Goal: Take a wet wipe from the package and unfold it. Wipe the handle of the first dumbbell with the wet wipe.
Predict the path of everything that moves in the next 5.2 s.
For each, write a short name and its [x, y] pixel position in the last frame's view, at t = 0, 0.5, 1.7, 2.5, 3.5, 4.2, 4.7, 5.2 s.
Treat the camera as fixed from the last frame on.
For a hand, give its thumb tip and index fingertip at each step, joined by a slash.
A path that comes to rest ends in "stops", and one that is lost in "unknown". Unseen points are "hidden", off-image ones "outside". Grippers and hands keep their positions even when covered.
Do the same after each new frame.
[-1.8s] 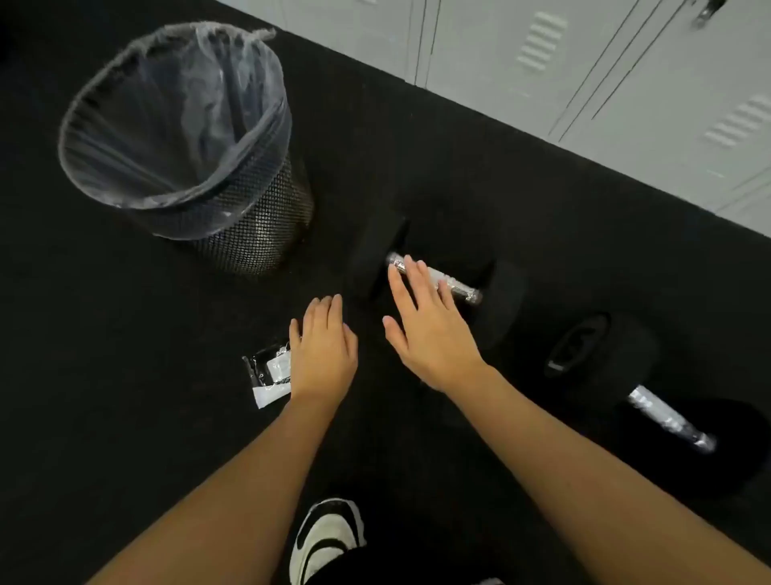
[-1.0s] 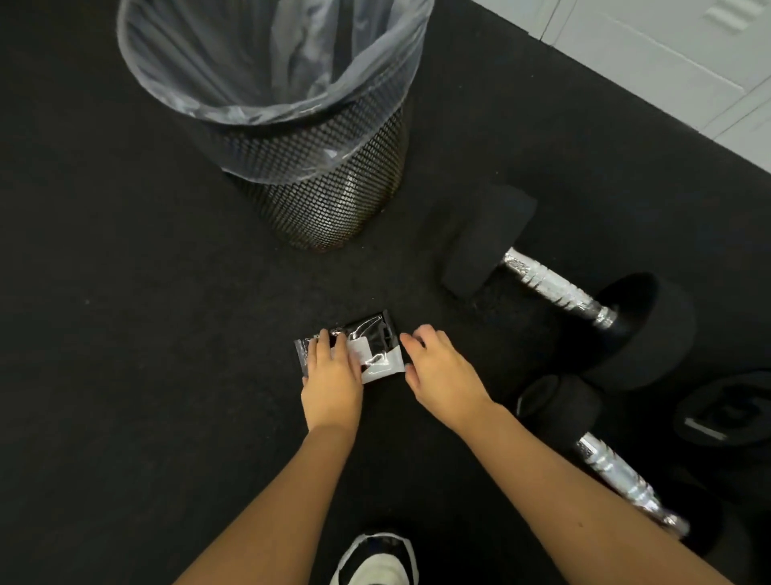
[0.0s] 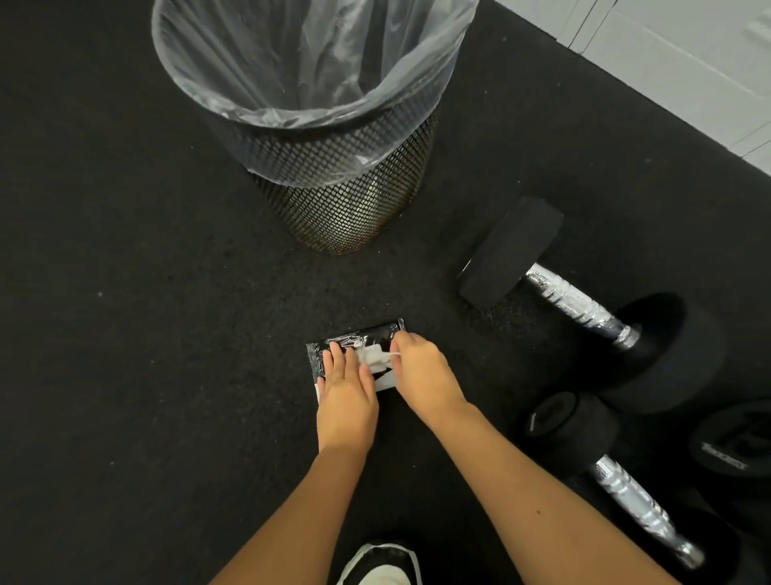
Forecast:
white wet wipe: [376, 357] [376, 356] [587, 286] [631, 324] [606, 319] [593, 264] [544, 262] [543, 264]
left hand: [361, 363]/[347, 341] [358, 370]/[349, 342] [576, 279]/[564, 269] [611, 300]/[613, 295] [602, 297]/[636, 296] [556, 226]/[552, 193] [554, 226]/[554, 202] [550, 226]/[552, 203]
right hand: [393, 353]/[390, 343] [393, 346]/[387, 337] [616, 276]/[602, 266] [654, 318]/[657, 322] [636, 322]/[634, 305] [610, 267]/[594, 247] [545, 274]/[531, 254] [556, 290]/[545, 249]

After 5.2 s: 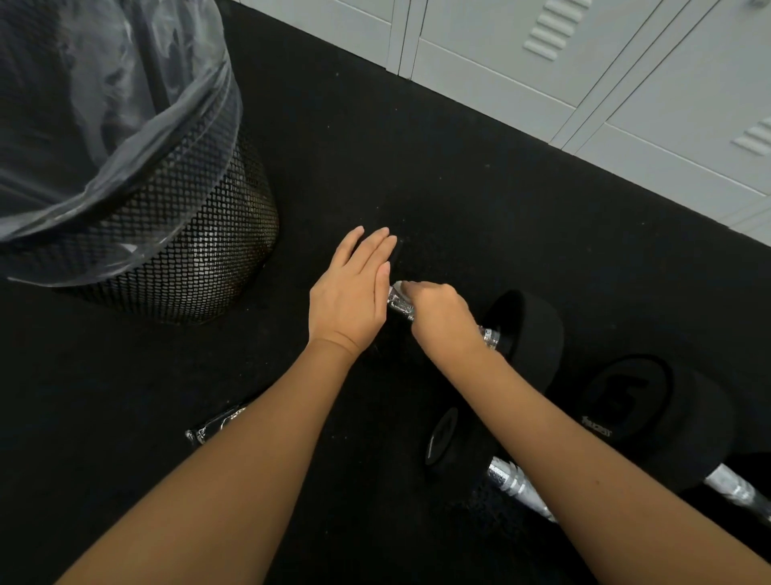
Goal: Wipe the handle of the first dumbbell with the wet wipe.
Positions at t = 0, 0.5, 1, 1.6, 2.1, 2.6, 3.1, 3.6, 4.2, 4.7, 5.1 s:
white wet wipe: [402, 289] [396, 296] [402, 303] [401, 286] [402, 291] [393, 296] [395, 299] [397, 308] [384, 374] [403, 317] [401, 317]
right hand: [418, 312]/[402, 274] [405, 318]/[389, 272] [422, 322]/[396, 280] [403, 286]/[400, 281] [415, 309]/[393, 282] [412, 325]/[390, 278] [419, 350]/[392, 313] [430, 349]/[402, 314] [394, 374]/[385, 356] [397, 325]/[393, 318] [393, 324]/[390, 315]

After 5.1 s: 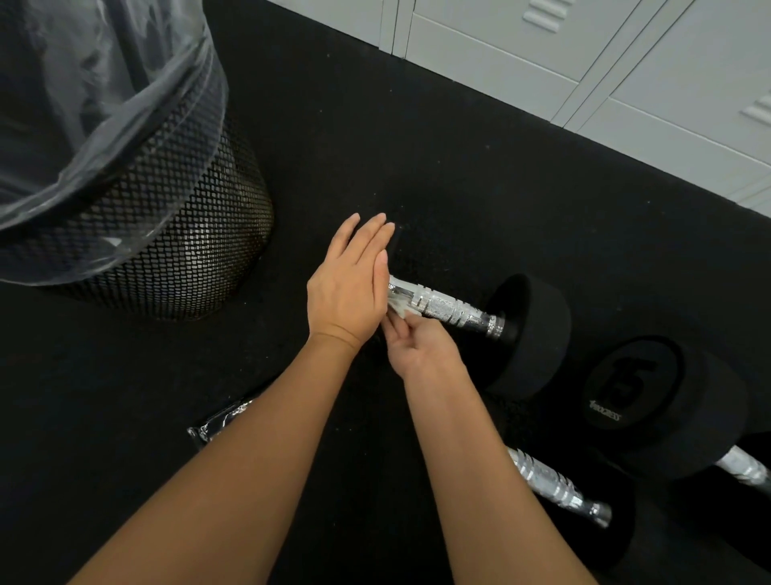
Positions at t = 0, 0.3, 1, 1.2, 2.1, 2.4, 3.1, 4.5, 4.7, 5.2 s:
white wet wipe: [402, 305] [405, 309] [408, 313] [398, 302] [406, 307] [445, 261] [425, 286] [424, 285] [438, 287] [430, 287]
right hand: [394, 313]/[391, 304] [402, 316]/[398, 308] [406, 316]/[403, 304] [393, 304]/[394, 291] [401, 317]/[392, 308] [461, 267]/[455, 252] [436, 305]/[418, 277] [441, 307]/[420, 279] [455, 305]/[433, 272] [447, 310]/[426, 278]

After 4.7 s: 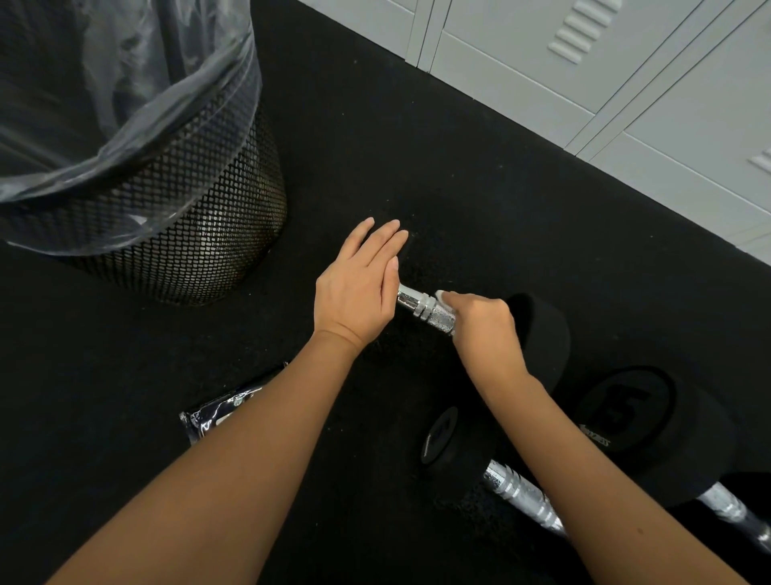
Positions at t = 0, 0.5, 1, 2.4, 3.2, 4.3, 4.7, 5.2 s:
white wet wipe: [443, 298] [435, 297] [427, 291] [451, 311] [435, 333] [427, 326] [432, 329] [431, 332]
right hand: [458, 317]/[440, 282] [450, 321]/[433, 287] [447, 284]/[419, 282] [459, 367]/[442, 329] [451, 347]/[439, 340] [427, 329]/[428, 324] [429, 334]/[428, 329] [429, 338]/[429, 335]

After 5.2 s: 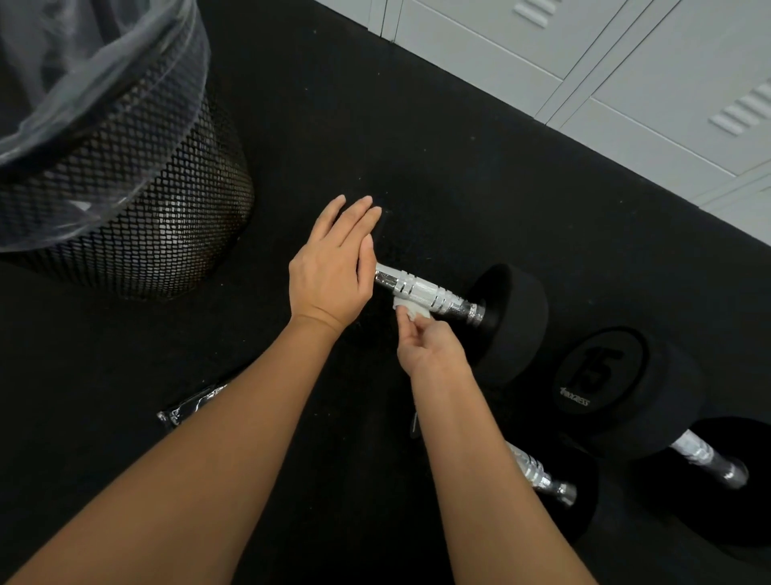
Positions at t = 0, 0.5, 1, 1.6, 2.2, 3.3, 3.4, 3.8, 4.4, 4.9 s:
white wet wipe: [412, 309] [400, 304] [401, 304] [390, 295] [452, 282] [457, 292] stops
right hand: [409, 316]/[410, 312] [399, 309]/[399, 296] [399, 308]/[396, 292] [389, 304]/[379, 293] [465, 291]/[459, 286] [466, 278]/[446, 286] [473, 277]/[447, 284] [470, 274]/[446, 282] [462, 279]/[441, 280] [469, 279]/[446, 278]

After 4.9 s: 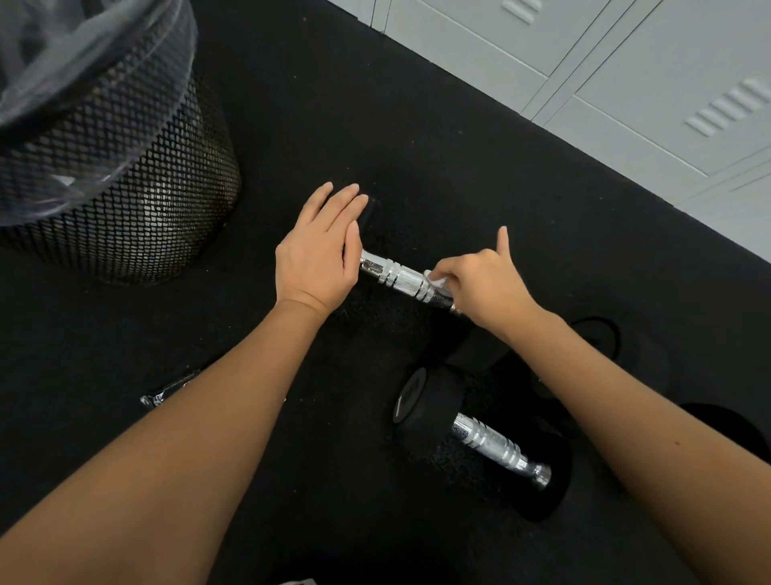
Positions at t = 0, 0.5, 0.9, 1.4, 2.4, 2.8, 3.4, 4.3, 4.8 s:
white wet wipe: [436, 281] [463, 261] [443, 283] [449, 298] [455, 299] [454, 301] [444, 296] [407, 323] [424, 304]
left hand: [351, 220]/[359, 196] [470, 255]/[468, 240] [447, 268]/[443, 259] [448, 303]/[444, 301] [442, 306]/[455, 292] [431, 317]/[450, 299] [425, 303]/[440, 284] [408, 321]/[411, 321] [430, 297]/[440, 295]
right hand: [453, 268]/[431, 267] [480, 251]/[488, 220] [496, 263]/[497, 247] [489, 272]/[497, 246] stops

